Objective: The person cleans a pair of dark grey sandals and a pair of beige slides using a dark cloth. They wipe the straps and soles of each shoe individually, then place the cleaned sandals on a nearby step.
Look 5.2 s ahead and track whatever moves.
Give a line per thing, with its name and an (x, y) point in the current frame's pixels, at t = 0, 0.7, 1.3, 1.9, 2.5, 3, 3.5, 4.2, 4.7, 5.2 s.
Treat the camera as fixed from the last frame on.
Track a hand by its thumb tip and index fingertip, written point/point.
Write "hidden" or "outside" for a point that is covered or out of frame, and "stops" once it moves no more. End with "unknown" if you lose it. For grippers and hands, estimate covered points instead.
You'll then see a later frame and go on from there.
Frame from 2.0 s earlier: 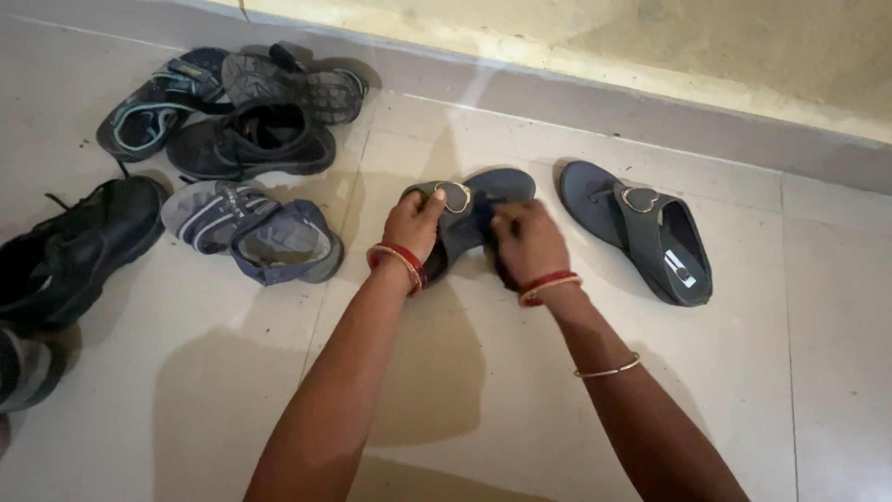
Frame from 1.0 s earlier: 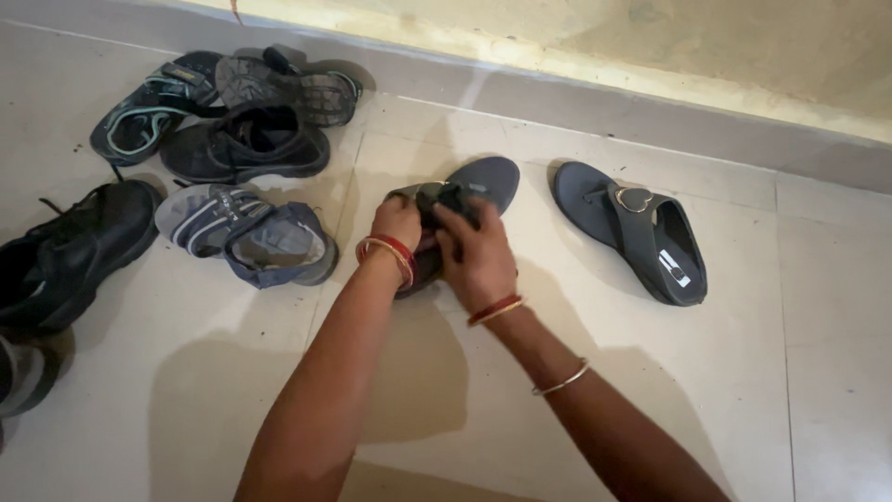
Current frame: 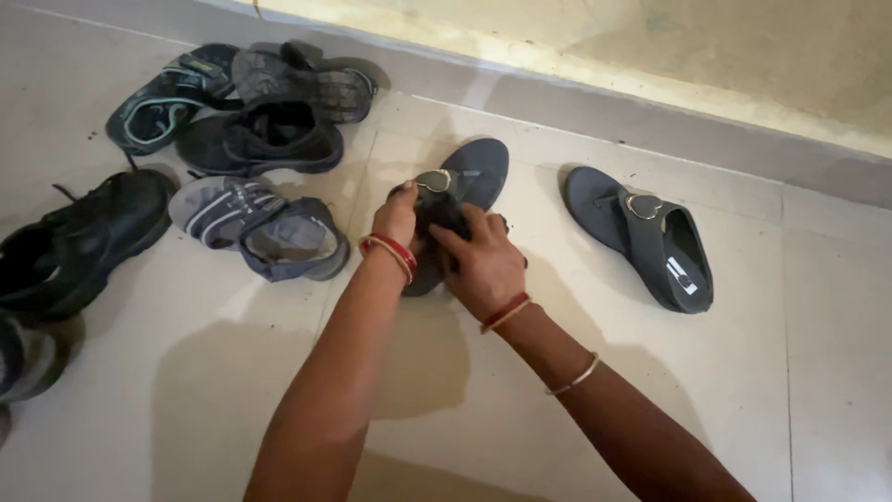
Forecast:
dark grey thong sandal: (453, 195) (445, 183) (442, 197) (450, 195) (442, 193) (434, 195) (442, 192) (441, 196) (450, 190) (453, 217)
dark cloth: (443, 220) (454, 191) (518, 224) (467, 225) (494, 229) (475, 174) (483, 223) (494, 144) (479, 218) (500, 263)
left hand: (409, 177)/(423, 194) (410, 177)/(427, 185) (410, 179)/(427, 184) (409, 181)/(427, 181) (402, 181)/(424, 184) (401, 180)/(418, 179) (403, 180)/(418, 180) (412, 182)/(426, 182) (411, 180)/(424, 179) (461, 181)/(459, 198)
right hand: (448, 255)/(433, 228) (434, 197)/(451, 180) (513, 200)/(524, 199) (447, 244)/(467, 213) (495, 227)/(498, 216) (464, 200)/(451, 170) (486, 218)/(482, 207) (479, 170)/(457, 139) (481, 225)/(484, 195) (535, 236)/(528, 207)

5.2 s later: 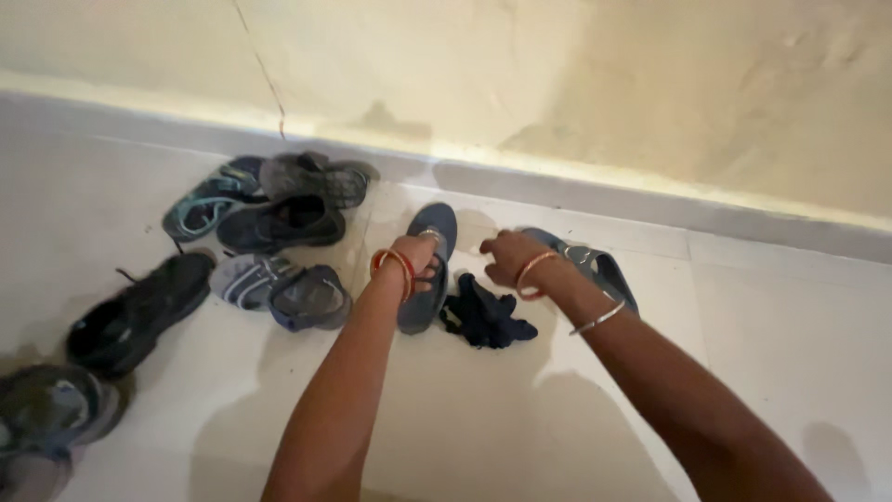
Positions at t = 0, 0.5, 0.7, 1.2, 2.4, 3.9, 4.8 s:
dark grey thong sandal: (429, 265) (491, 322) (491, 322) (444, 258) (418, 246) (390, 237) (480, 136)
dark grey thong sandal: (588, 265) (588, 265) (588, 265) (573, 262) (460, 224) (422, 212) (491, 92)
left hand: (434, 239)/(435, 253) (503, 64)/(501, 98) (488, 96)/(474, 112) (431, 252)/(414, 226) (420, 239)/(393, 218) (369, 238)/(357, 235) (412, 104)/(391, 99)
right hand: (488, 269)/(483, 251) (530, 199)/(514, 145) (566, 216)/(548, 185) (581, 279)/(587, 254) (465, 219)/(475, 197) (414, 235)/(424, 228) (484, 111)/(500, 126)

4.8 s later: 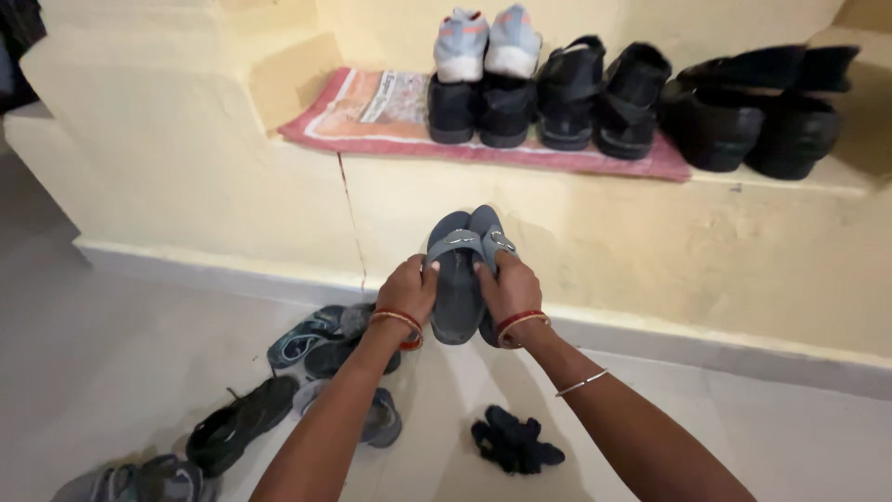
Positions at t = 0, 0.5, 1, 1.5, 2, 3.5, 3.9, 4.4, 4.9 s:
dark grey thong sandal: (454, 278) (489, 234) (493, 173) (469, 140) (426, 153) (363, 67) (369, 69) (368, 77) (346, 63)
dark grey thong sandal: (492, 251) (535, 201) (542, 152) (520, 122) (465, 132) (416, 71) (417, 71) (409, 77) (389, 68)
left hand: (436, 261)/(426, 259) (462, 229)/(449, 209) (462, 158)/(452, 139) (436, 115)/(424, 102) (397, 142)/(374, 127) (373, 103)/(357, 84) (381, 107)/(360, 84) (385, 112)/(346, 77) (356, 177)/(329, 141)
right hand: (478, 263)/(492, 271) (516, 215)/(529, 224) (521, 147)/(541, 152) (496, 107)/(515, 114) (448, 128)/(465, 134) (393, 86)/(408, 79) (394, 84)/(402, 75) (393, 90)/(413, 73) (368, 124)/(385, 96)

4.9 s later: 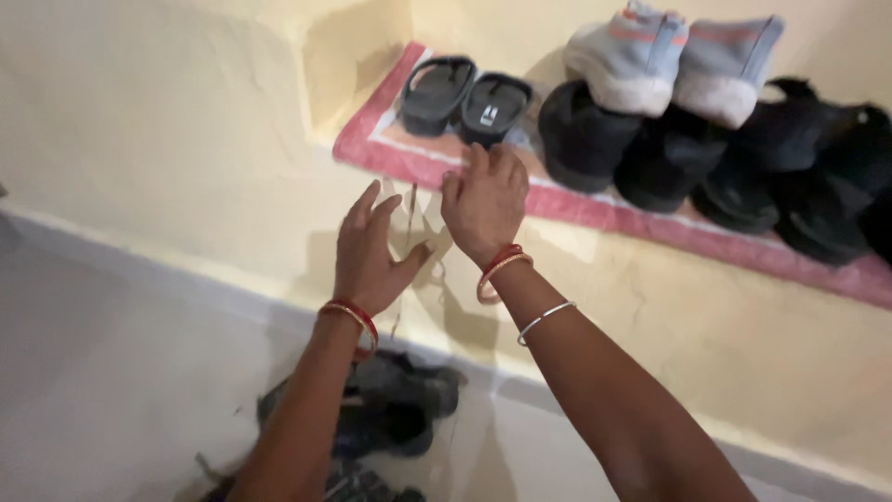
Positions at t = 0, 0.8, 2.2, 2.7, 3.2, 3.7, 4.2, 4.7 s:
beige buckle slide: hidden hidden outside outside outside outside outside (208, 424)
left hand: (426, 248)/(398, 196) (295, 409)/(299, 385) outside outside outside outside outside (204, 411)/(213, 428)
right hand: (451, 177)/(478, 144) (338, 363)/(330, 349) outside (156, 493)/(138, 482) (251, 481)/(234, 478) outside (195, 500)/(189, 495) (302, 455)/(299, 443)

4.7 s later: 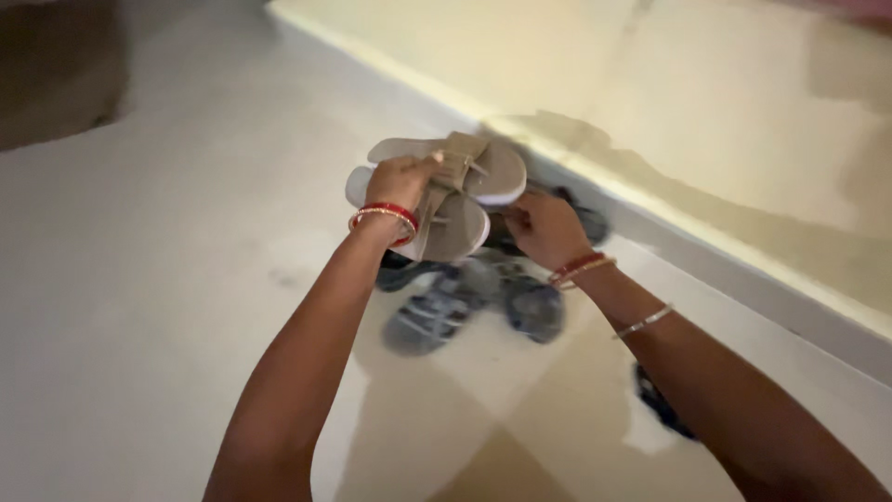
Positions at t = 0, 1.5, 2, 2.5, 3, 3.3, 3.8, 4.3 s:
dark cloth: (658, 397) (823, 405) (801, 372) (762, 361) (742, 400) (763, 358) (735, 431) (747, 390)
beige buckle slide: (425, 220) (707, 360) (708, 362) (730, 351) (722, 361) (727, 359) (716, 360) (724, 354)
beige buckle slide: (453, 165) (670, 308) (678, 301) stops
left hand: (437, 158)/(432, 180) (670, 338)/(661, 325) (716, 346)/(739, 316) (730, 347)/(721, 319) (719, 348)/(717, 326) (713, 338)/(712, 334) stops
right hand: (509, 220)/(504, 211) (818, 391)/(829, 387) (782, 383)/(788, 375) (734, 369)/(742, 351) (731, 428)/(728, 409) (746, 372)/(745, 356) (732, 462)/(723, 438) (702, 418)/(709, 384)

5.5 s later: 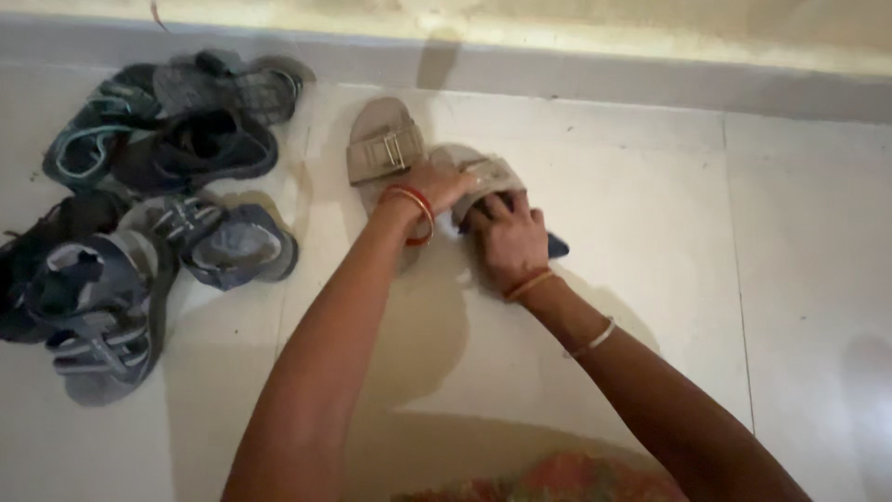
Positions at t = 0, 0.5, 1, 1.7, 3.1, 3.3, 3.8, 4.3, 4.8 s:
dark cloth: (509, 223) (509, 244) (488, 146) (542, 218) (567, 247) (596, 238) (582, 196) (498, 193) (500, 226)
beige buckle slide: (484, 195) (493, 217) (490, 228) (484, 242) (475, 247) (455, 254) (471, 213) (510, 194) (502, 203)
left hand: (476, 176)/(459, 181) (480, 221)/(457, 171) (479, 217)/(463, 170) (477, 226)/(470, 173) (461, 209)/(473, 181) (443, 210)/(459, 170) (454, 196)/(467, 194) (462, 169)/(510, 178) (435, 164)/(502, 181)
right hand: (478, 243)/(471, 217) (524, 256)/(515, 239) (489, 161)/(489, 152) (551, 211)/(552, 200) (586, 210)/(567, 223) (613, 203)/(582, 205) (607, 159)/(569, 160) (488, 213)/(486, 192) (506, 254)/(499, 227)

